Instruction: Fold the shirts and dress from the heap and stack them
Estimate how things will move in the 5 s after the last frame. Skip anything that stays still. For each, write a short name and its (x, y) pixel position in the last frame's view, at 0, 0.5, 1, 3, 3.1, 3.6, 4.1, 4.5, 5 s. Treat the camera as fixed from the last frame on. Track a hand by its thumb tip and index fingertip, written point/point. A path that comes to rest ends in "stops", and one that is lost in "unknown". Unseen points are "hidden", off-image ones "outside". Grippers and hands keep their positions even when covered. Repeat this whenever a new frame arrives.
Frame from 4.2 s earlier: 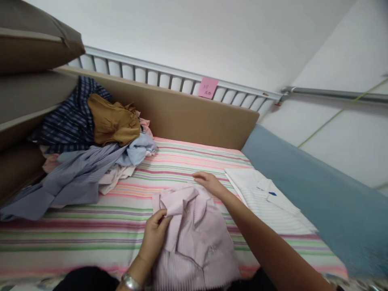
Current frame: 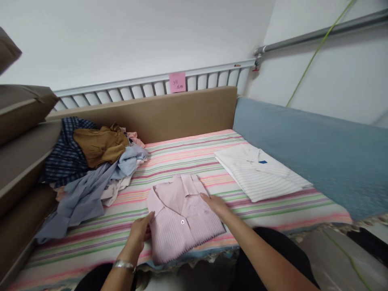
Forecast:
pink striped shirt: (182, 217) (180, 214) (216, 206) (251, 176) (247, 176) (262, 162) (266, 163) (263, 166) (266, 166)
left hand: (155, 212)/(155, 218) (162, 208)/(161, 210) (197, 186)/(191, 188) (210, 187)/(212, 181) (212, 186)/(213, 181) (215, 184)/(216, 180) unknown

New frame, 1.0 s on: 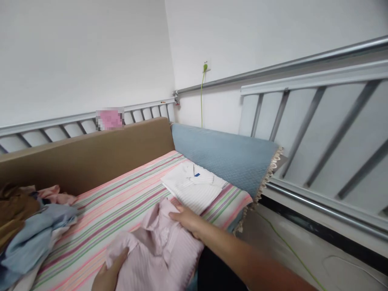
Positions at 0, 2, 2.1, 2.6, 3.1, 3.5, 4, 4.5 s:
pink striped shirt: (155, 255) (194, 192) (192, 193) (193, 180) (196, 179) stops
left hand: (131, 239)/(129, 243) (162, 222)/(163, 214) (163, 221)/(163, 213) (164, 218)/(165, 212) unknown
right hand: (169, 214)/(166, 212) (199, 164)/(198, 166) (199, 166)/(198, 167) (189, 187)/(188, 181) (184, 199)/(185, 188) (186, 195)/(184, 195) (188, 190)/(187, 190) (186, 194)/(185, 195)

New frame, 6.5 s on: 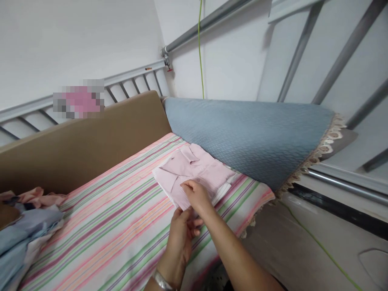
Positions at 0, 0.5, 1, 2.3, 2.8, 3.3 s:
pink striped shirt: (192, 175) (190, 176) (193, 175) (187, 184) stops
left hand: (193, 209)/(190, 207) (188, 216)/(184, 211) (190, 181)/(188, 170) unknown
right hand: (183, 185)/(180, 187) (178, 199)/(175, 201) (174, 210)/(173, 211) (200, 149)/(201, 147) (194, 149)/(194, 151) (191, 149)/(193, 150)

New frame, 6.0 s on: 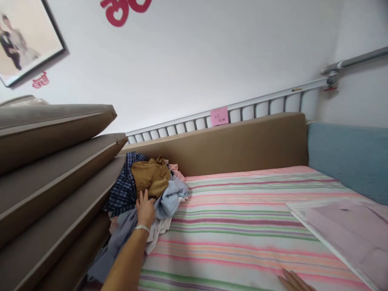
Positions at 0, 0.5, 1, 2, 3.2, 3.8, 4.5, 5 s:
blue striped shirt: (124, 230) (125, 231) (143, 232) outside hidden outside outside outside
left hand: (150, 204)/(156, 200) (153, 205)/(147, 194) (143, 217)/(143, 221) outside unknown

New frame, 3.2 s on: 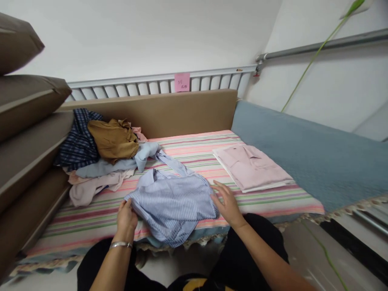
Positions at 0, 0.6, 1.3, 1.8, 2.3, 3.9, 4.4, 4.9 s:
blue striped shirt: hidden (172, 204) (166, 212) (167, 212) (170, 212) (171, 209) (169, 215) (169, 221)
right hand: (211, 198)/(208, 189) (213, 212)/(203, 203) (199, 185)/(197, 192) (186, 183)/(186, 183) (177, 186)/(175, 182) unknown

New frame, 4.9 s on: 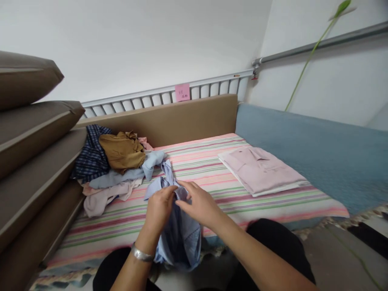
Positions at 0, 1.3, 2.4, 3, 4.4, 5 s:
blue striped shirt: (179, 228) (177, 220) (160, 218) (159, 223) (178, 203) (163, 100)
left hand: (171, 192)/(176, 187) (141, 216)/(142, 212) (126, 221)/(126, 221) (129, 220)/(130, 222) unknown
right hand: (183, 199)/(178, 182) (201, 182)/(202, 178) (174, 183)/(171, 181) (163, 189)/(162, 186) (221, 161)/(224, 163) (219, 43)/(222, 47)

